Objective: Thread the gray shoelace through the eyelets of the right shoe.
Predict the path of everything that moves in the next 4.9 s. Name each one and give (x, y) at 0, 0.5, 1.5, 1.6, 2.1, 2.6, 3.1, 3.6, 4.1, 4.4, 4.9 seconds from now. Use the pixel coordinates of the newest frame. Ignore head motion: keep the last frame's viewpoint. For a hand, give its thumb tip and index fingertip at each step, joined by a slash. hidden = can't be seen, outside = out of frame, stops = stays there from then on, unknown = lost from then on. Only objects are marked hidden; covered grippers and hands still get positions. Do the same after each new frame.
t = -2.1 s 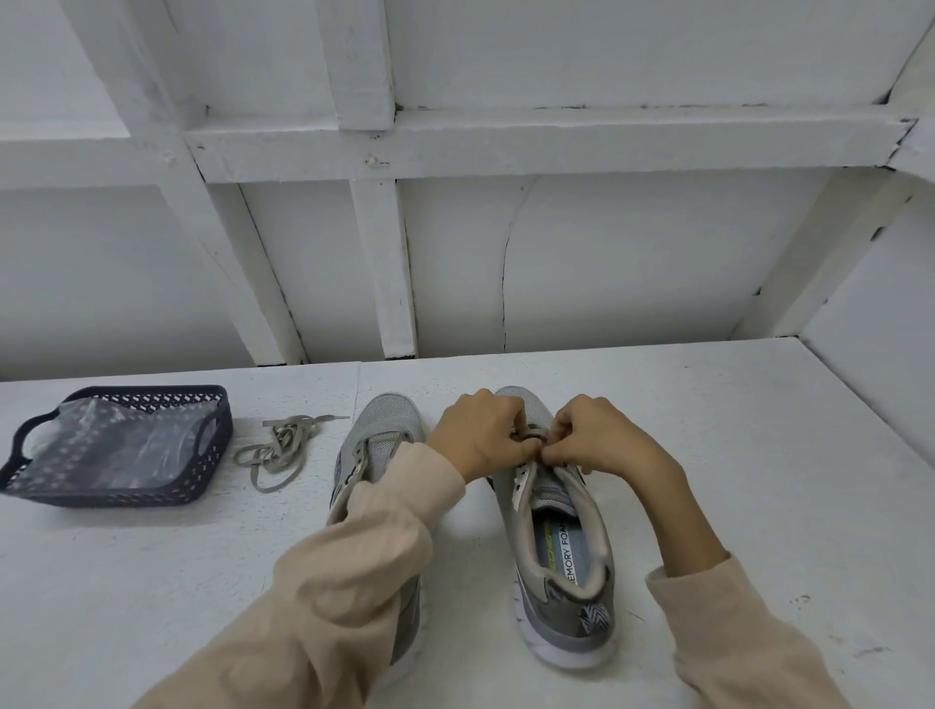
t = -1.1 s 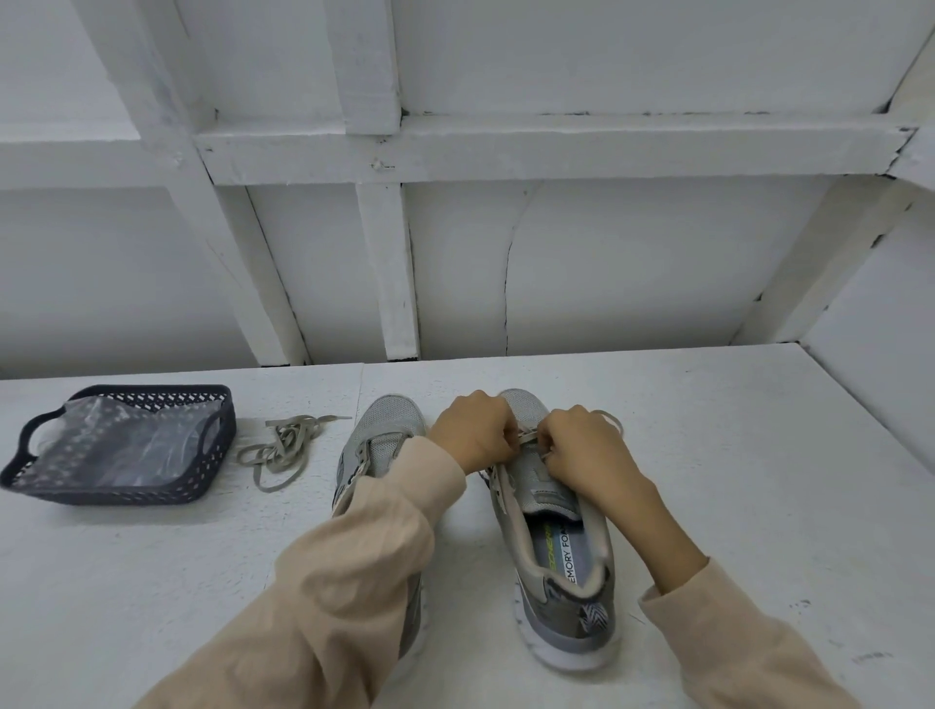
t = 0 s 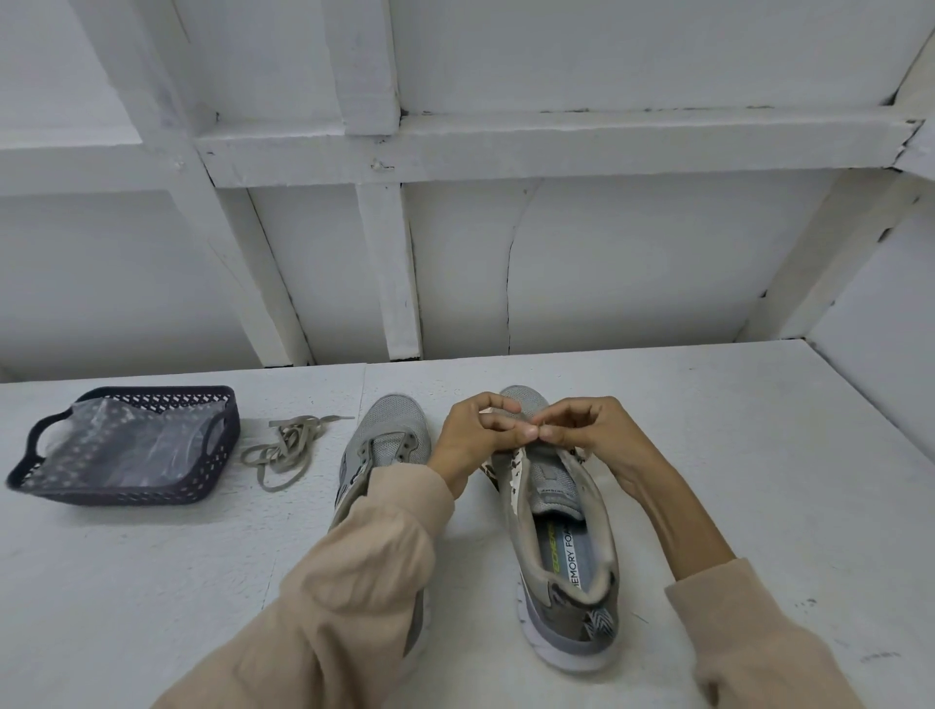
gray shoelace: (526, 424) (526, 420) (542, 426) (543, 424) (542, 419) (535, 373) (542, 420) (536, 419) (529, 400) (533, 389) (542, 385)
left hand: (532, 438)/(518, 414) (558, 460)/(552, 407) (564, 457)/(562, 432) (564, 458)/(562, 433) (565, 455)/(562, 430) (565, 456)/(564, 433) (567, 454)/(562, 433) (569, 453)/(564, 437) (570, 453)/(564, 425) stops
right hand: (539, 436)/(533, 421) (532, 422)/(531, 413) (550, 339)/(551, 285) (555, 355)/(558, 360) (520, 395)/(524, 394) (531, 265)/(520, 275) (531, 401)/(559, 440) (524, 398)/(527, 405) (512, 355)/(515, 366) (515, 336)/(519, 339) (526, 325)/(527, 329)

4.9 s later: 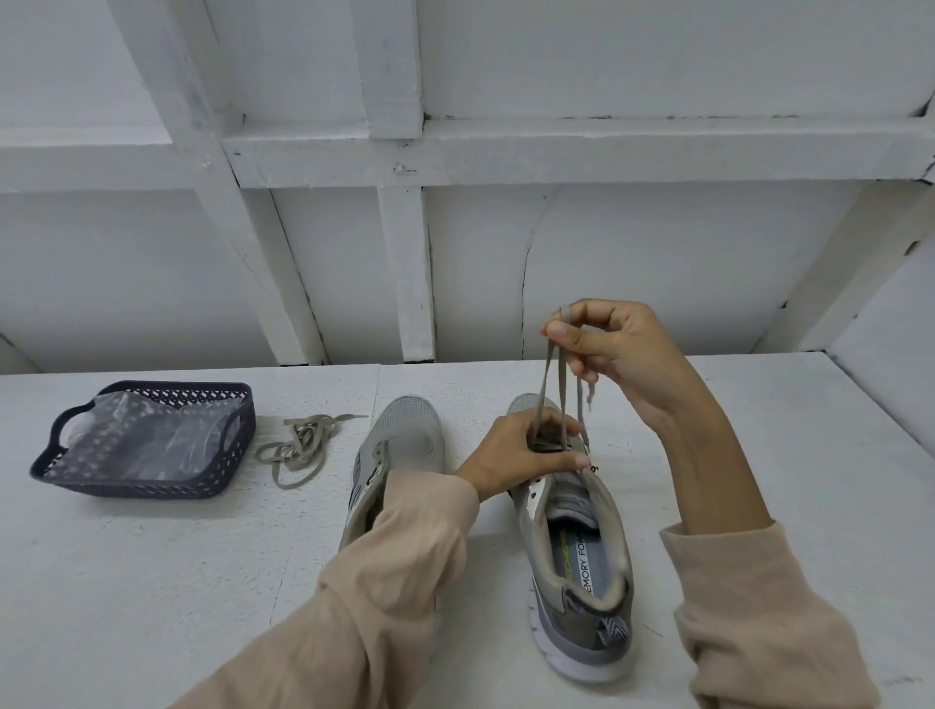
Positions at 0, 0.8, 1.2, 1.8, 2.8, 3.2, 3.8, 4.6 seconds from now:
gray shoelace: (560, 392) (560, 406) (554, 434) (545, 447) (548, 450) (547, 448) (547, 446) (555, 448)
left hand: (585, 458)/(579, 431) (542, 361)/(553, 348) (449, 319)/(459, 305) (425, 371)/(437, 369) (460, 466)/(473, 464) (480, 409)/(483, 398) (502, 404)/(517, 404) (520, 456)/(533, 458)
right hand: (546, 331)/(546, 335) (607, 338)/(607, 303) (669, 326)/(674, 294) (672, 393)/(660, 397) (625, 427)/(620, 414) (614, 419)/(615, 409) (603, 429)/(602, 431) (597, 454)/(587, 454)

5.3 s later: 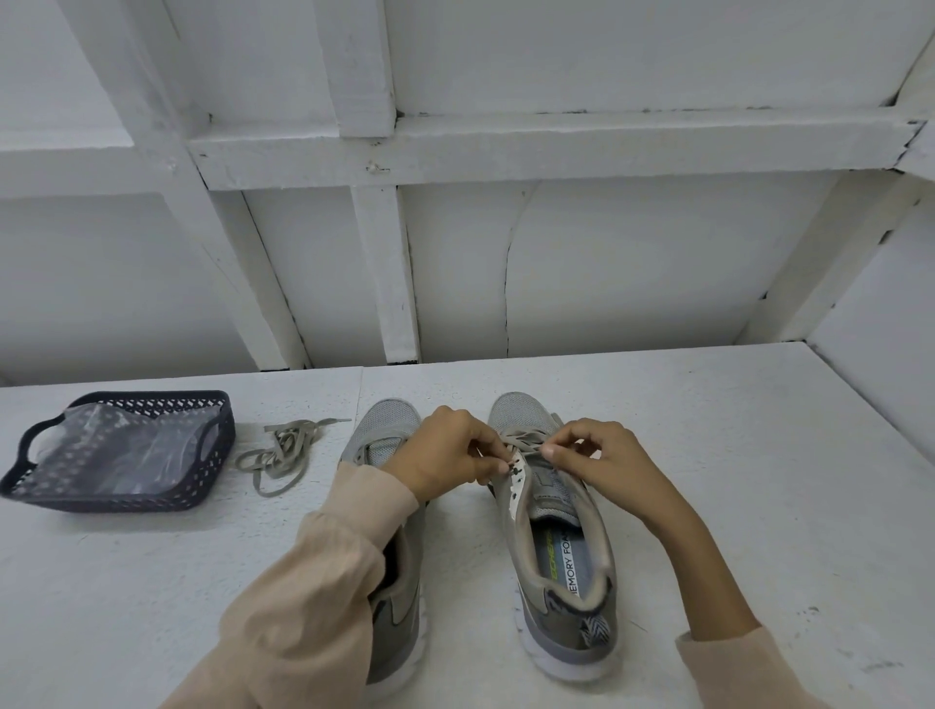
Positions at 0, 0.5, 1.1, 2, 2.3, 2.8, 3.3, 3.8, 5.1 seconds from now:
gray shoelace: (529, 444) (528, 444) (533, 444) (543, 452) (547, 454) (552, 453) (537, 442) (542, 438) (541, 403)
left hand: (501, 466)/(506, 459) (498, 453)/(511, 448) (517, 447)/(519, 443) (535, 450)/(529, 451) (544, 458)/(536, 459) (547, 453)/(536, 459) (539, 438)/(533, 447) (538, 442)/(536, 442) (562, 459)/(564, 444)
right hand: (544, 449)/(541, 452) (520, 465)/(518, 460) (518, 462)/(515, 462) (545, 488)/(546, 461) (560, 485)/(558, 456) (560, 479)/(563, 442) (536, 444)/(540, 443) (542, 431)/(537, 421) (537, 298)/(527, 289)

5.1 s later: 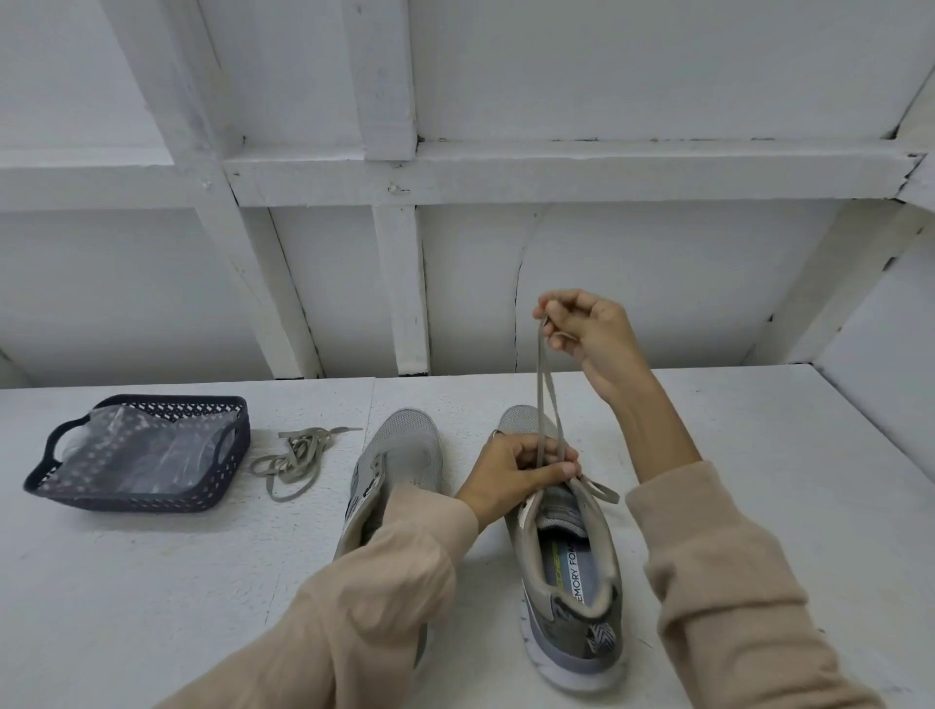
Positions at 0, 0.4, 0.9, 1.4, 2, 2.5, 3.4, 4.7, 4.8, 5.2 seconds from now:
gray shoelace: (549, 417) (553, 444) (545, 440) (539, 413) (556, 441) (552, 446) (549, 437) (550, 419) (549, 417) (552, 433)
left hand: (569, 471)/(571, 457) (566, 471)/(569, 451) (567, 473)/(568, 456) (569, 474)/(572, 450) (570, 472)/(571, 439) (575, 469)/(564, 443) (573, 468)/(561, 433) (572, 469)/(565, 440) (573, 470)/(566, 440) (571, 472)/(567, 448)
right hand: (548, 315)/(538, 306) (561, 406)/(574, 434) (532, 417)/(537, 422) (521, 320)/(516, 328) (586, 407)/(597, 421) (534, 443)/(542, 455) (529, 400)/(541, 414) (533, 355)/(542, 356) (526, 355)/(539, 356) (526, 368)/(527, 378)

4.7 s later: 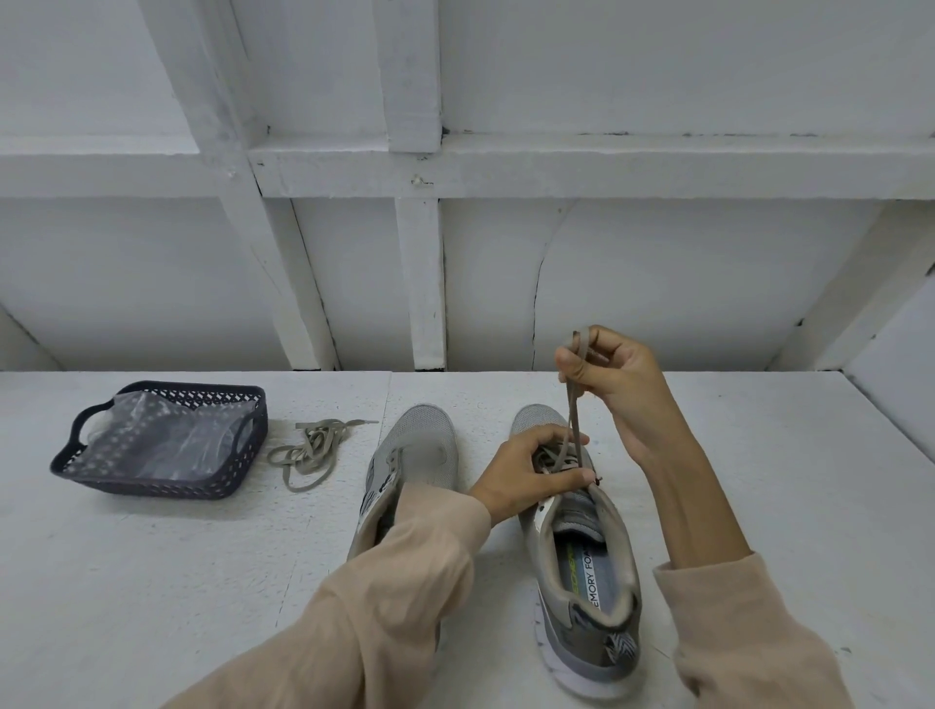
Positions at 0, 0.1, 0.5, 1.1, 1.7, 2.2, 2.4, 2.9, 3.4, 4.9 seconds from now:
gray shoelace: (571, 421) (570, 419) (571, 434) (565, 444) (561, 438) (560, 439) (555, 451) (554, 440) (557, 433) (556, 458)
left hand: (591, 472)/(584, 442) (592, 473)/(585, 442) (590, 475)/(586, 450) (587, 476)/(582, 450) (590, 479)/(579, 445) (590, 484)/(578, 432) (592, 483)/(579, 426) (595, 483)/(574, 430) (553, 411)/(559, 390) (477, 428)/(452, 447)
right hand: (557, 355)/(565, 356) (549, 355)/(562, 357) (547, 368)/(547, 378) (585, 463)/(571, 439) (574, 393)/(573, 369) (577, 456)/(576, 459) (549, 438)/(547, 442) (539, 401)/(536, 410) (577, 378)/(544, 369) (616, 474)/(630, 484)

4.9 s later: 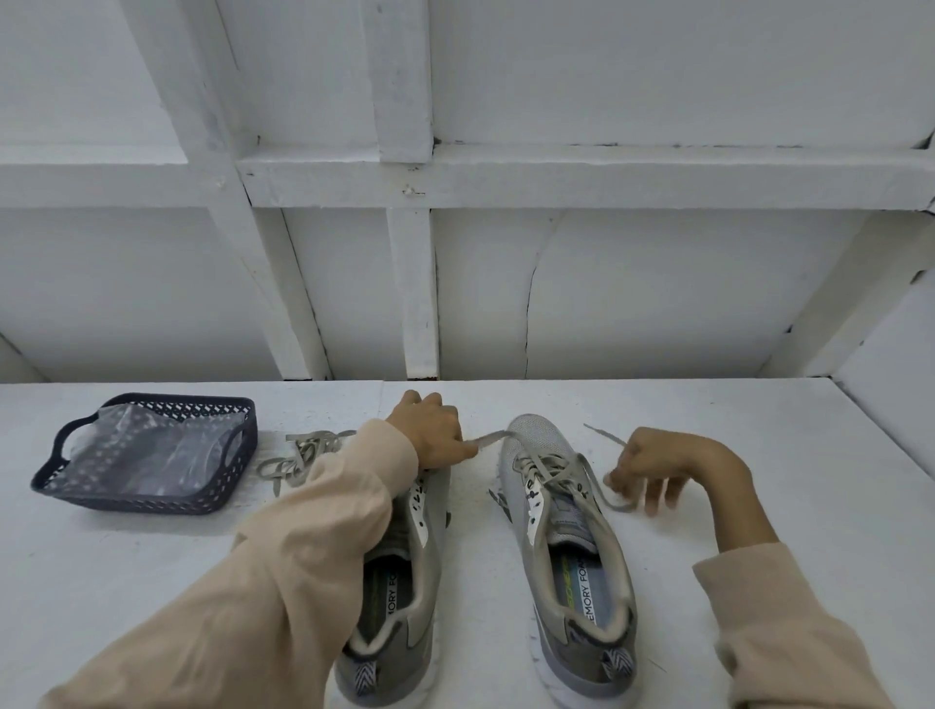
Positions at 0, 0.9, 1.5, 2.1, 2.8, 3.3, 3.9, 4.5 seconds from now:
left hand: (470, 438)/(445, 457) (479, 429)/(482, 432) (512, 427)/(520, 425) (507, 440)/(520, 447) (535, 492)/(536, 488) (532, 494)/(533, 495) (523, 491)/(534, 489) (524, 484)/(541, 479)
right hand: (610, 484)/(624, 494) (596, 444)/(593, 446) (592, 472)/(583, 474) (596, 486)/(586, 487) (600, 493)/(588, 494) (593, 492)/(580, 497) (541, 498)/(538, 490) (538, 499)/(535, 490)

